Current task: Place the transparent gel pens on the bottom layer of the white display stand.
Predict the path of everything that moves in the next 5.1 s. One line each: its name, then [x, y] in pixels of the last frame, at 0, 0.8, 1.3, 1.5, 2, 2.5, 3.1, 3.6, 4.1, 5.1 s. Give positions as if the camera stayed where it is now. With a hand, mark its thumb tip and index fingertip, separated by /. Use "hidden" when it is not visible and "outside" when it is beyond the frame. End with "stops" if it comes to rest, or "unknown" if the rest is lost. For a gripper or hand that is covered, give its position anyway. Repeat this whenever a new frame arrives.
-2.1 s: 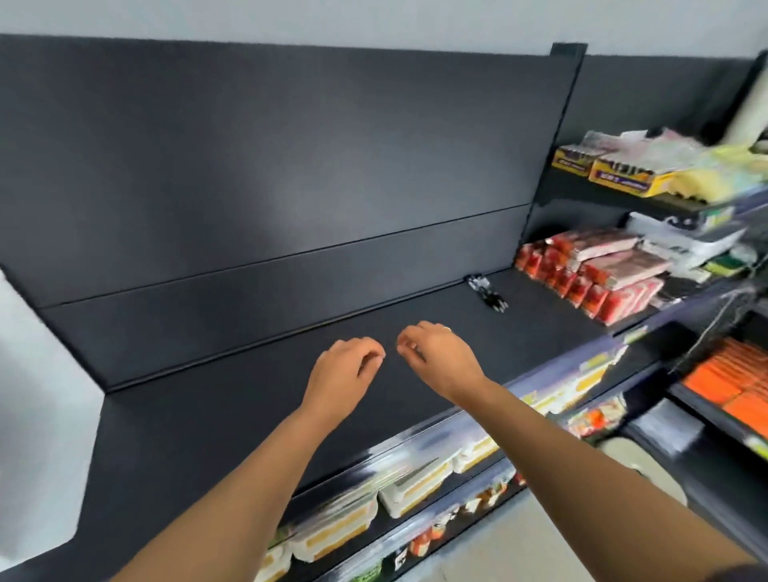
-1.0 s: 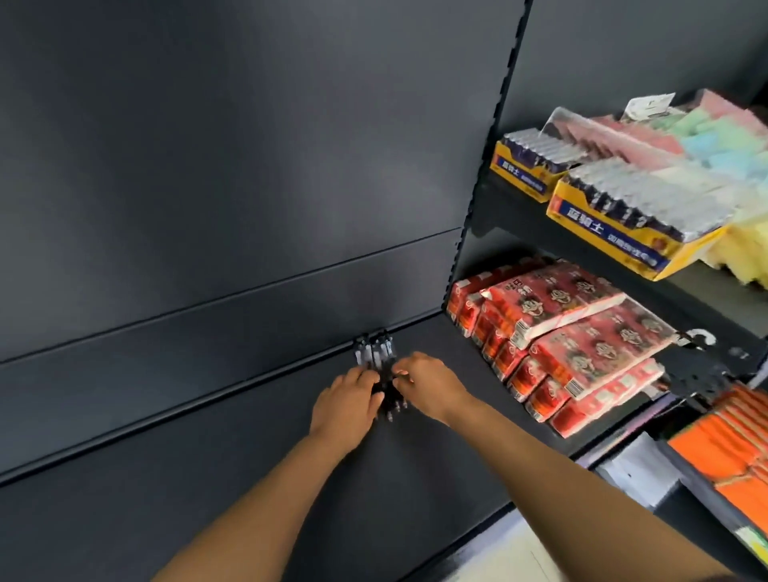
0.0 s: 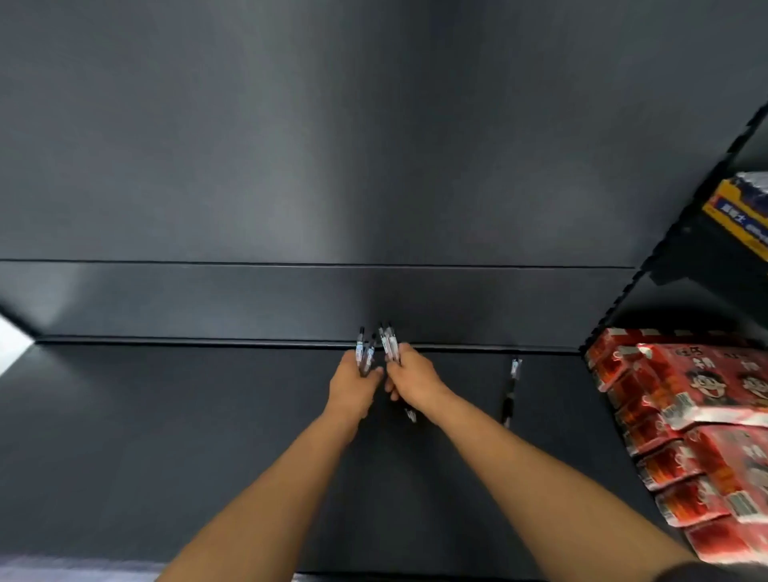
bunch of transparent gel pens: [378, 358] outside outside outside outside outside outside outside outside outside
left hand: [376, 372]/[377, 365] outside outside outside outside outside outside outside outside outside
right hand: [392, 361]/[387, 363] outside outside outside outside outside outside outside outside outside

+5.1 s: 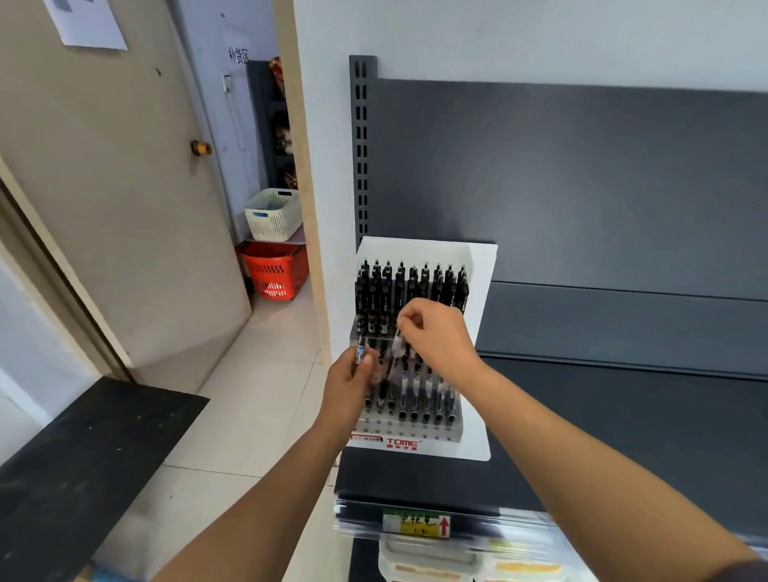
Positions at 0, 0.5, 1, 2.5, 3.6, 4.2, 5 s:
left hand: [367, 355]/[381, 356] [358, 358]/[367, 349] [367, 367]/[368, 366] [357, 361]/[363, 352] outside outside outside
right hand: [401, 316]/[395, 325] [388, 348]/[389, 348] [385, 360]/[389, 359] [375, 355]/[375, 352] outside outside outside

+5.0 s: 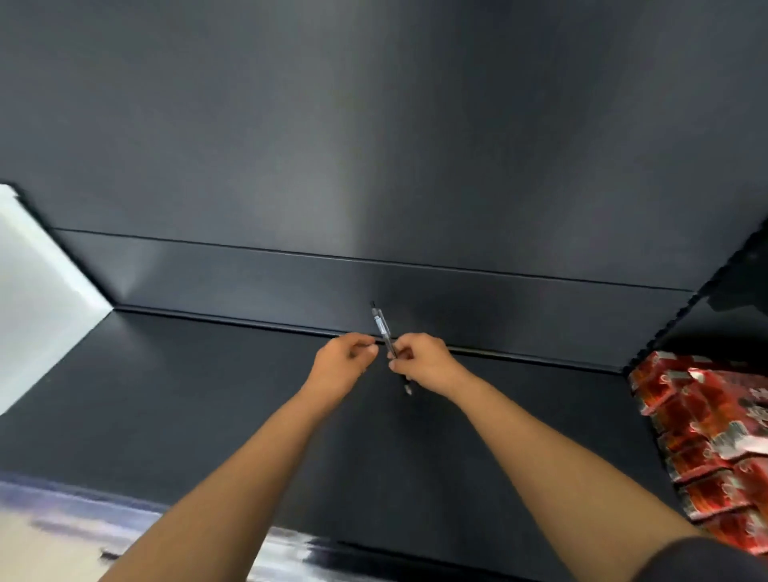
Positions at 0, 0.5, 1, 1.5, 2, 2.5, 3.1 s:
single transparent gel pen: [391, 348] outside outside outside outside outside hidden
left hand: [374, 346]/[376, 342] outside outside outside outside outside outside
right hand: [391, 367]/[390, 363] outside outside outside outside outside outside

